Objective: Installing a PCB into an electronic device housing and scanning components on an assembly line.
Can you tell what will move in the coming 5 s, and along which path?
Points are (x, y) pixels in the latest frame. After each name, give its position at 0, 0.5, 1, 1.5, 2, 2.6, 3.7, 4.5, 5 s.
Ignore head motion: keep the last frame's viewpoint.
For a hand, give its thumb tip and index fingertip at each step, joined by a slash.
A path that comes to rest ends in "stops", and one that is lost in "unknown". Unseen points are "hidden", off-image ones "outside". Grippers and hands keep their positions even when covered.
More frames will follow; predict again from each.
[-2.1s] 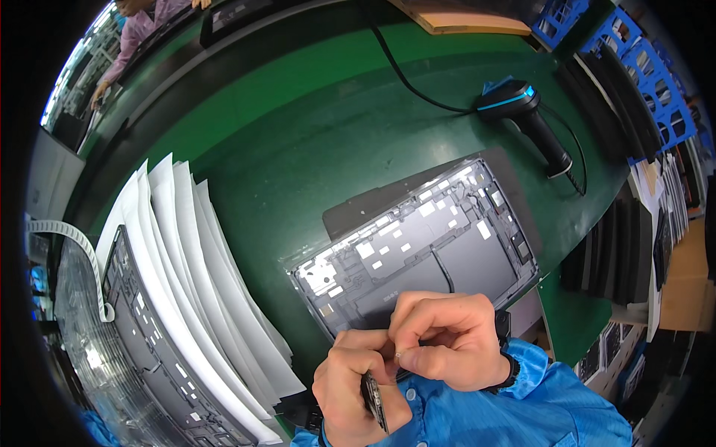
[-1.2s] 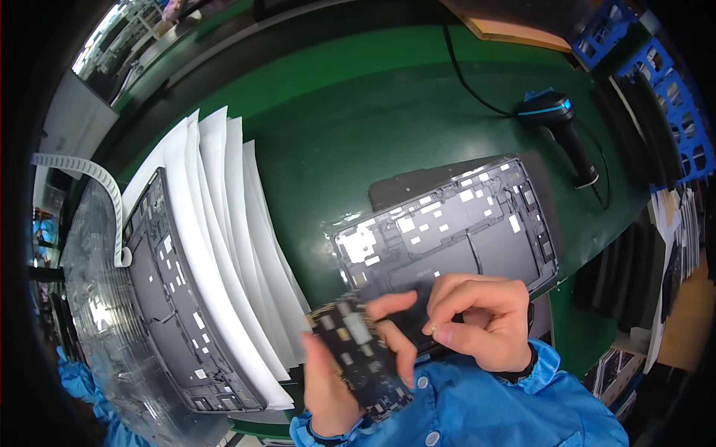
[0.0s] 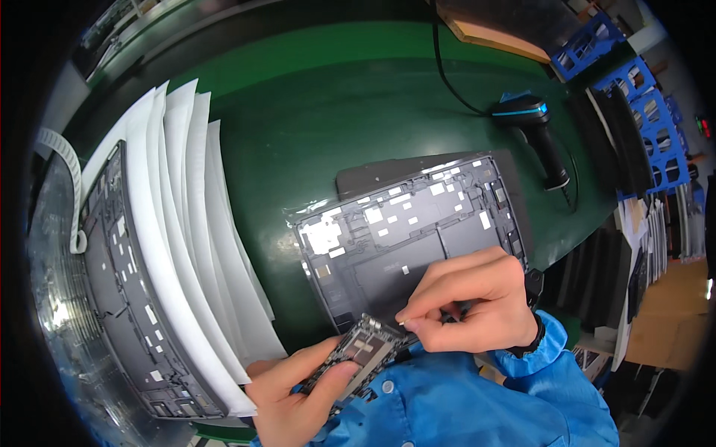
circuit board: (360, 355) (366, 370) (367, 375) (368, 375) (379, 370) (403, 264) (217, 36) stops
gray tablet housing: (408, 240) (408, 240) (408, 240) (408, 240) (408, 240) (420, 247) (257, 31) stops
small barcode sticker: hidden hidden hidden hidden hidden hidden hidden (154, 432) outside
left hand: (343, 365)/(335, 338) (361, 377)/(353, 356) (363, 381)/(354, 356) (364, 382)/(361, 360) (371, 376)/(370, 359) (386, 346)/(323, 298) (119, 337)/(109, 328) (162, 435)/(142, 432) (166, 444)/(150, 446)
right hand: (418, 323)/(414, 313) (409, 333)/(403, 332) (413, 348)/(416, 338) (414, 346)/(412, 340) (418, 338)/(404, 332) (510, 229)/(521, 207) (111, 164)/(127, 178) outside/(176, 432) outside

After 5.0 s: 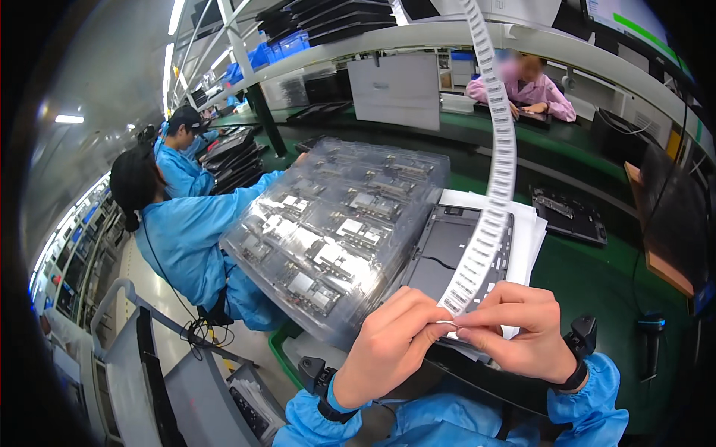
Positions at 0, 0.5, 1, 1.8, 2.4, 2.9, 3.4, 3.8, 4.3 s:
barcode label strip: (503, 162) (481, 181) stops
small barcode sticker: (447, 323) (702, 300) hidden hidden hidden hidden (647, 336) (619, 359) (576, 385)
black foam pad: hidden hidden hidden hidden (668, 365) (593, 380) hidden hidden hidden
gray tablet housing: (453, 257) (453, 257) (467, 246) (456, 249) (443, 273) (486, 191) (569, 367) stops
left hand: (442, 323)/(444, 312) (417, 355)/(426, 336) (407, 329)/(413, 323) (416, 326)/(421, 316) (404, 320)/(408, 296) (410, 310)/(408, 280) (544, 351)/(540, 318) (505, 385)/(528, 372) (464, 343)/(475, 311)

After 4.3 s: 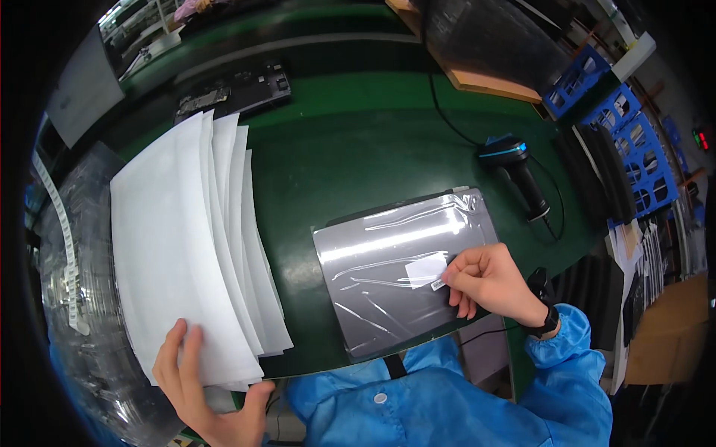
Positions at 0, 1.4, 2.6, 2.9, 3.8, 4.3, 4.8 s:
white protective sheet: (173, 251) (242, 413) hidden hidden hidden hidden hidden
black and blue barcode scanner: (512, 165) (494, 273) (462, 211) (473, 219) stops
clear plastic tray: (84, 296) (84, 296) (64, 307) hidden (454, 122) (524, 96) (504, 8)
left hand: (229, 373)/(197, 335) (209, 414)/(203, 411) unknown
right hand: (445, 276)/(450, 286) (513, 296)/(508, 279) (484, 245)/(475, 208) (532, 195)/(531, 148) (625, 247)/(622, 182) (621, 153)/(620, 128) (498, 52)/(510, 40)

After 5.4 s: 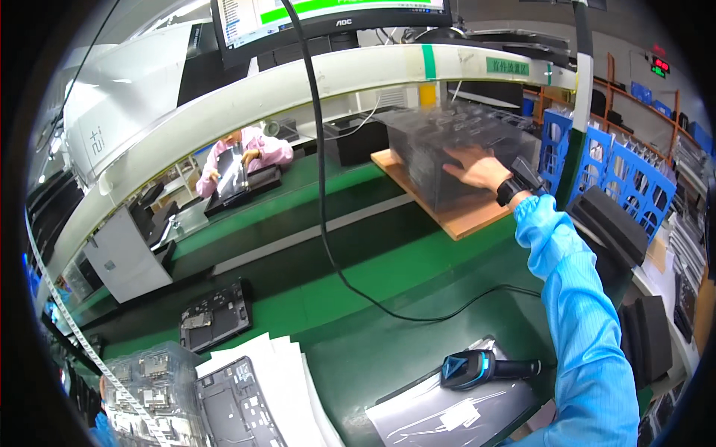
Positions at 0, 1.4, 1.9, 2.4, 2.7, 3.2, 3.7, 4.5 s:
black and blue barcode scanner: (481, 369) (481, 369) (487, 360) (497, 354) (503, 356) (482, 370) (486, 373) outside
clear plastic tray: (453, 134) (467, 151) stops
right hand: (457, 172)/(451, 148) (485, 291)/(474, 266) (496, 371)/(491, 347) (499, 379)/(501, 367) (506, 382)/(504, 366) (482, 393)/(488, 385) (488, 399)/(479, 379) outside

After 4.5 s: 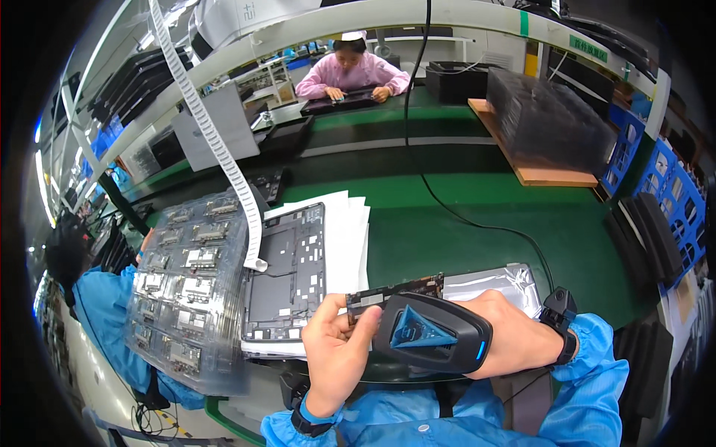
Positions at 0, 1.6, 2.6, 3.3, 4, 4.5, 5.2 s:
gray tablet housing: (492, 285) (526, 307) (478, 328) stops
black and blue barcode scanner: (434, 333) (567, 259) stops
circuit board: (392, 295) (433, 395) (394, 379) (415, 356) (423, 366) stops
left hand: (372, 309)/(365, 301) (426, 390)/(424, 396) (401, 390)/(418, 361) (412, 369)/(412, 335) (398, 376)/(417, 353) (404, 379)/(425, 355) (401, 378)/(427, 356)
right hand: (448, 365)/(432, 325) (546, 325)/(551, 301) (441, 346)/(452, 357) (450, 354)/(449, 342) (455, 370)/(450, 364) (453, 365)/(451, 363) (450, 370)/(453, 367)

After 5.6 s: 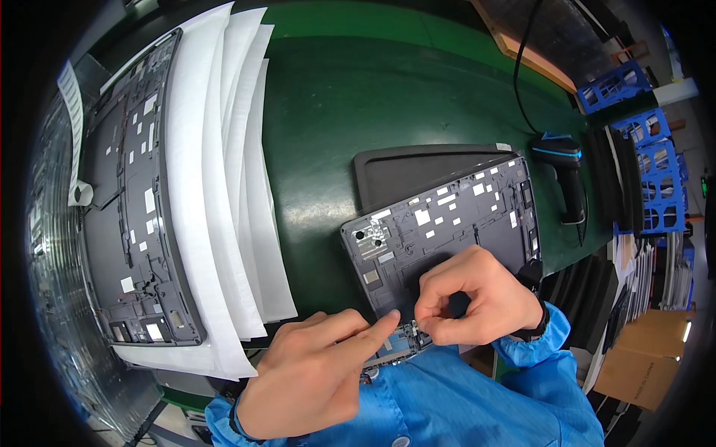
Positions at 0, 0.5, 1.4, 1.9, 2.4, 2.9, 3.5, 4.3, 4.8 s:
black foam pad: (412, 173) (412, 173) (412, 173) (389, 122) (373, 33) hidden hidden hidden hidden
gray tablet housing: (442, 240) (442, 240) (442, 240) (451, 206) (389, 10) outside stops
circuit board: (395, 346) (394, 353) (436, 266) (436, 244) (369, 0) outside outside stops
small barcode sticker: hidden hidden hidden hidden hidden hidden hidden (70, 334) (641, 145)
left hand: (353, 352)/(392, 317) (358, 358)/(398, 320) (437, 334)/(412, 262) (424, 350)/(367, 263) (192, 421)/(149, 387) (89, 212)/(85, 205) (80, 308)/(60, 313) (88, 335)/(80, 333) (173, 361)/(152, 349)
right hand: (434, 324)/(432, 326) (430, 334)/(425, 327) (554, 248)/(555, 236) (532, 180)/(512, 176) (451, 20)/(445, 20) outside (52, 283)/(63, 262) (87, 363)/(72, 349) (635, 168)/(635, 156)

